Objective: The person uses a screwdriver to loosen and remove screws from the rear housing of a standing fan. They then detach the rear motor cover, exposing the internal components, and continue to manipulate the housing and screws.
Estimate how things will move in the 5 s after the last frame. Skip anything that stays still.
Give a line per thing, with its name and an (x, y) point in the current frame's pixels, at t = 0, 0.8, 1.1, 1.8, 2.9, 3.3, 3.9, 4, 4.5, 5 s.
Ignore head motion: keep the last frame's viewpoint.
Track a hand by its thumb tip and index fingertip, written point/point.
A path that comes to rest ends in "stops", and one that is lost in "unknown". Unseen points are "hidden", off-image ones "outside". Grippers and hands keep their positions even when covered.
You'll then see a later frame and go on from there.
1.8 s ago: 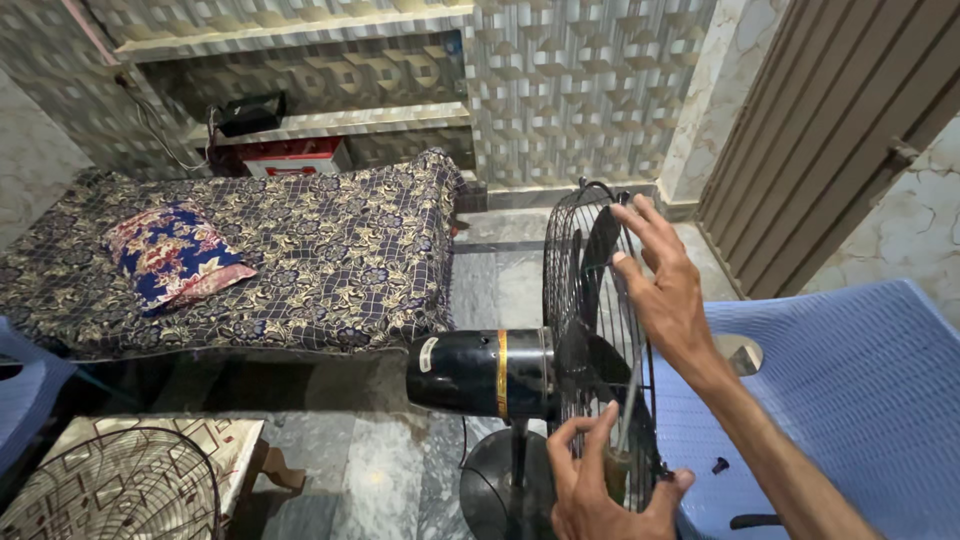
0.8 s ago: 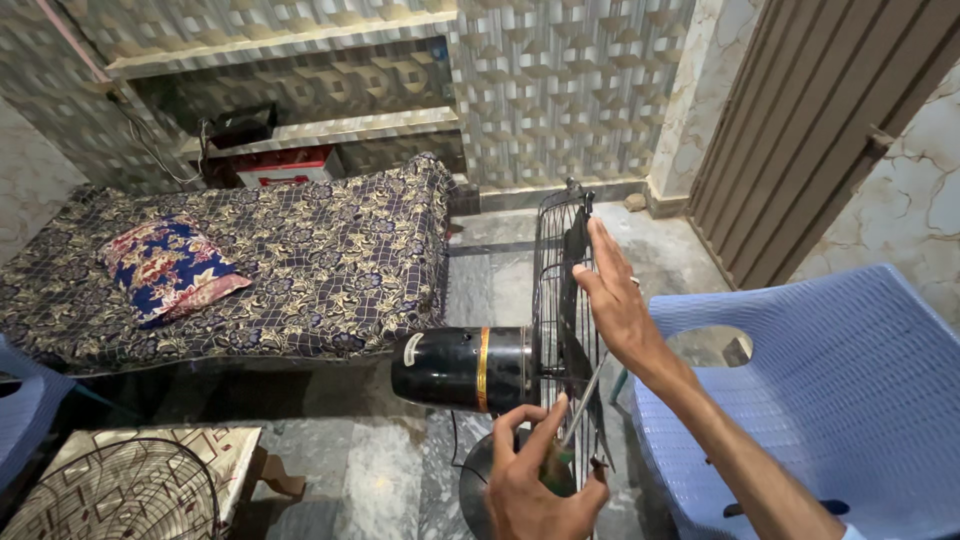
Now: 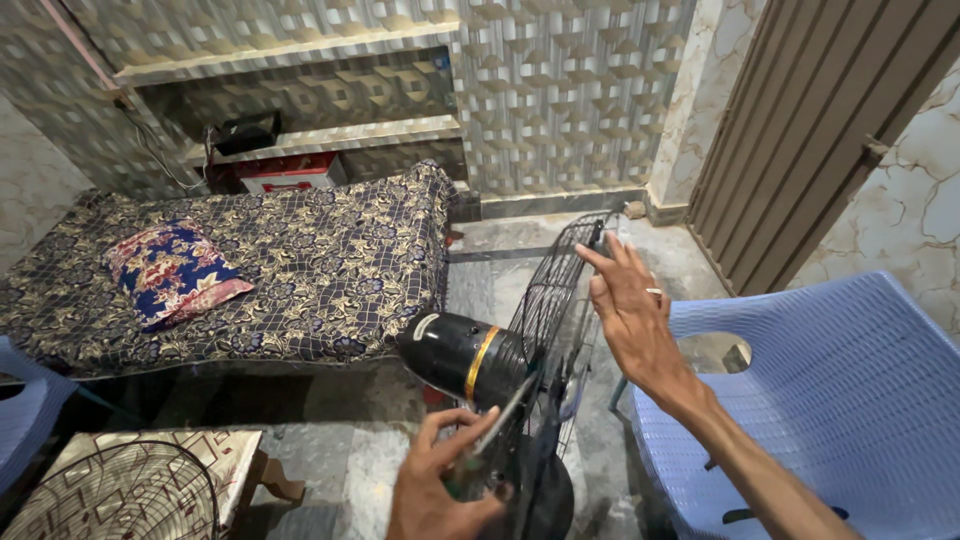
black standing fan: (528, 375) (517, 387) (513, 386) (512, 380) (516, 390) (516, 384) (518, 385) (516, 386) (518, 384) (507, 382)
green-handled screwdriver: (483, 445) (393, 412) (388, 417) (391, 430) (414, 482) (452, 433) (446, 439) (438, 439) (447, 475) (351, 450)
left hand: (506, 488)/(495, 408) (395, 459)/(418, 389) (396, 464)/(410, 394) (407, 464)/(410, 415) (466, 474)/(439, 475) (483, 419)/(468, 413) (466, 435)/(453, 427) (460, 437)/(448, 434) (447, 478)/(438, 452) (384, 438)/(391, 427)
right hand: (593, 283)/(580, 252) (580, 315)/(572, 271) (583, 331)/(595, 282) (472, 424)/(474, 416) (618, 344)/(659, 324) (615, 333)/(644, 316) (595, 350)/(633, 315) (591, 349)/(634, 311) (590, 348)/(630, 308) (573, 331)/(617, 307)

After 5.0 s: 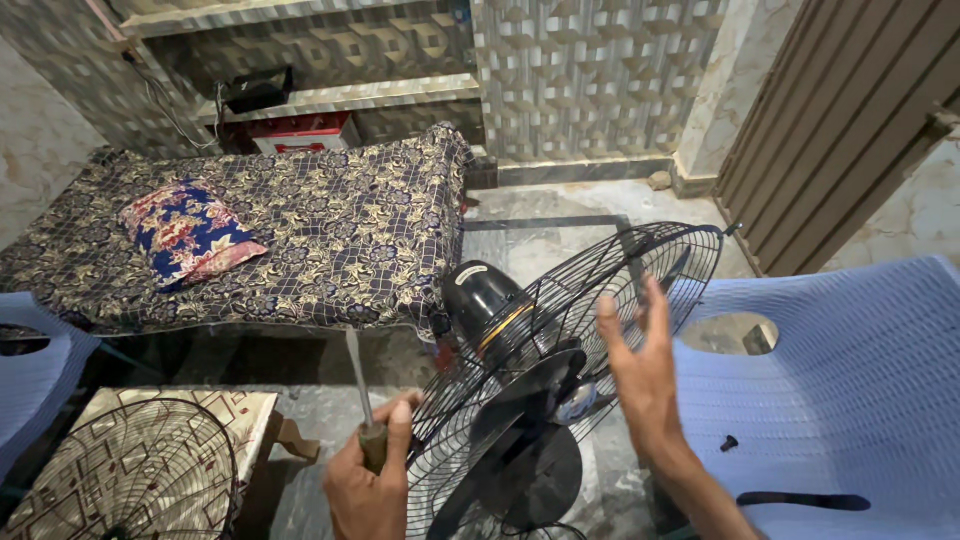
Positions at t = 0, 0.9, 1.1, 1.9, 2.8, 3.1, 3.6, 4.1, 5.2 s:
black standing fan: (531, 357) (557, 345) (568, 352) stops
green-handled screwdriver: (369, 420) (542, 459) (617, 485) (627, 420) (541, 408) (545, 408) (553, 406) (558, 399) (560, 382)
left hand: (402, 409)/(409, 398) (557, 477)/(539, 442) (631, 504)/(610, 437) (658, 436)/(643, 403) (550, 407)/(536, 405) (550, 412)/(540, 411) (557, 414)/(550, 412) (558, 407)/(557, 408) (561, 398)/(562, 392)
right hand: (604, 307)/(652, 283) (601, 288)/(592, 274) (614, 278)/(599, 262) (628, 233)/(630, 201) (576, 253)/(601, 168) (578, 250)/(598, 168) (579, 248)/(596, 172) (581, 248)/(594, 174) (579, 250)/(589, 177)

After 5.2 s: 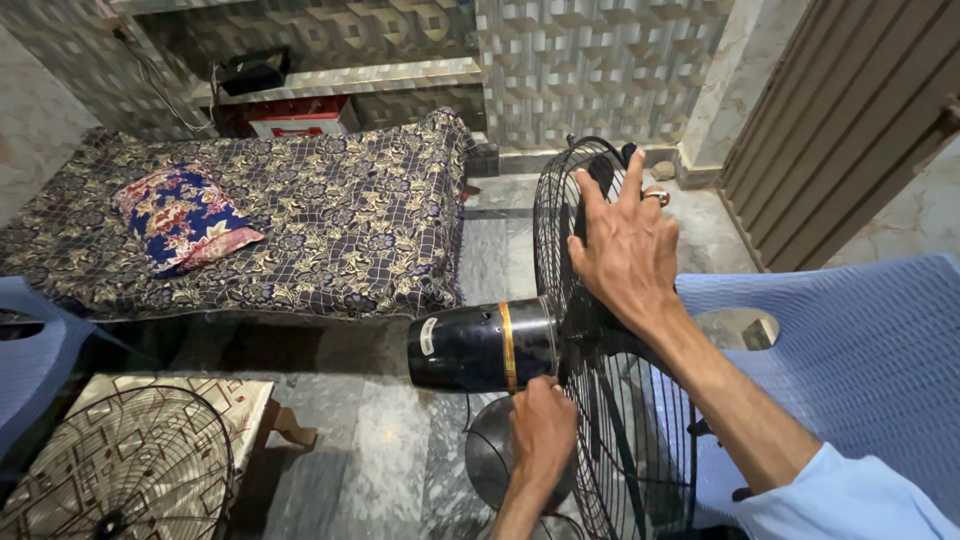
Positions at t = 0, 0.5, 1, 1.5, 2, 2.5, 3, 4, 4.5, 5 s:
green-handled screwdriver: (554, 375) (557, 375) (556, 380) (558, 377) (556, 381) (554, 406) (555, 402) stops

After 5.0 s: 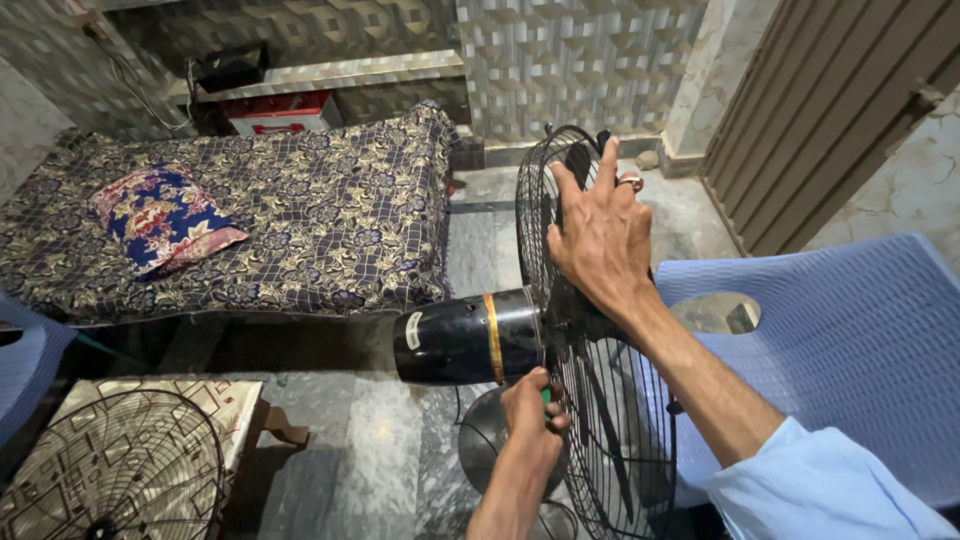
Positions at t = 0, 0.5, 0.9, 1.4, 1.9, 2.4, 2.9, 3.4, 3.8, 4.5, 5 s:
right hand: (558, 230)/(563, 159) (560, 231)/(564, 160) (556, 230)/(561, 160) (560, 229)/(565, 158) (559, 232)/(561, 165) (558, 265)/(550, 218) (562, 360)/(566, 318) (563, 371)/(567, 325) (560, 372)/(573, 335) (567, 367)/(579, 366) (550, 359)/(534, 339)

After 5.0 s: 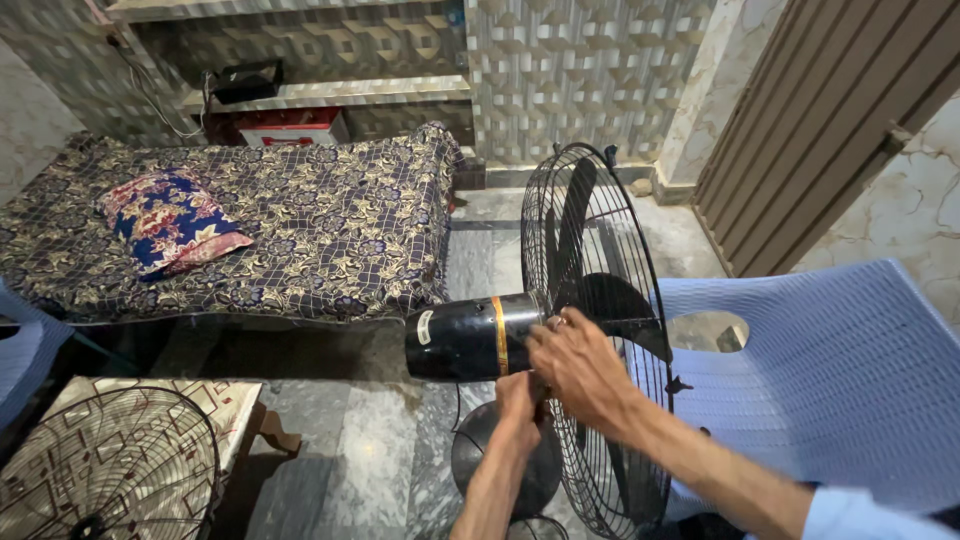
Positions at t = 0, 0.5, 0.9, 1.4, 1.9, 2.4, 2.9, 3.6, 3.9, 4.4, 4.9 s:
green-handled screwdriver: (535, 386) (524, 368) (529, 376) (528, 372) (529, 376) (528, 376) (525, 382) (535, 368) (537, 367) (528, 378) (526, 383)
left hand: (541, 368)/(548, 375) (525, 369)/(517, 360) (539, 369)/(528, 363) (534, 371)/(529, 365) (535, 377)/(528, 362) (535, 383)/(516, 372) (535, 380)/(526, 384) (538, 377)/(528, 377) (538, 379)/(528, 372) (534, 381)/(523, 384) (532, 386)/(520, 386)
right hand: (551, 361)/(537, 342) (547, 392)/(528, 392) (540, 362)/(527, 364) (538, 364)/(528, 361) (541, 370)/(526, 365) (542, 363)/(533, 363) (541, 372)/(533, 372) (553, 386)/(533, 372) (547, 375)/(528, 375) (539, 370)/(531, 368) (538, 373)/(531, 367)

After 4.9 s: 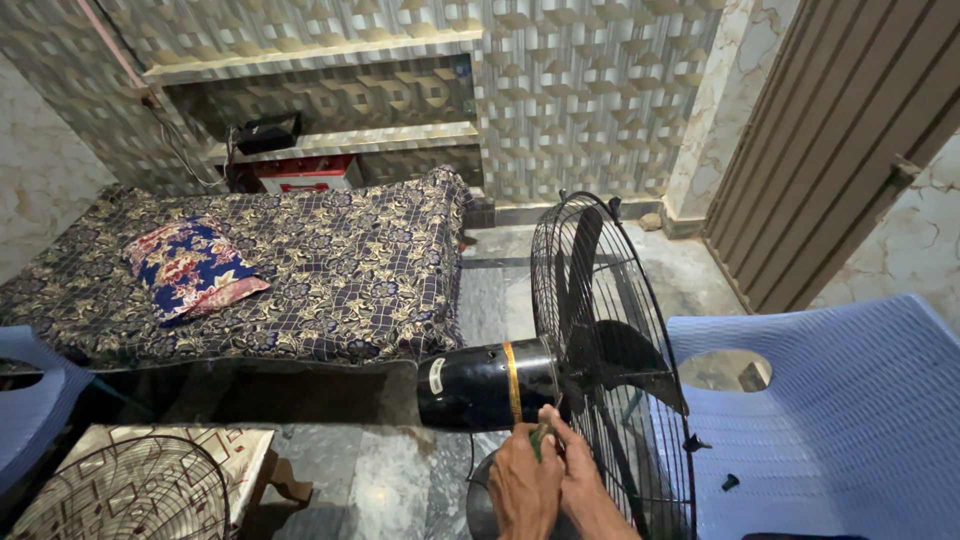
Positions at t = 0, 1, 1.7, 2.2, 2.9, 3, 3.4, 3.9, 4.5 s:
black standing fan: (566, 381) (566, 381) (566, 381) (566, 381) (579, 387) (578, 387) (574, 394) (580, 392) (586, 388)
left hand: (548, 435)/(536, 435) (547, 445)/(531, 443) (544, 452)/(528, 447) (548, 470)/(533, 452) (445, 378)/(415, 376) (448, 378)/(414, 378) (447, 374)/(446, 374) (453, 378)/(450, 384) (450, 362)/(459, 365)
right hand: (554, 418)/(547, 412) (547, 420)/(538, 418) (546, 427)/(536, 416) (538, 431)/(530, 422) (541, 431)/(549, 406) (542, 432)/(549, 406) (541, 441)/(546, 416) (552, 444)/(551, 416) (550, 442)/(552, 415)

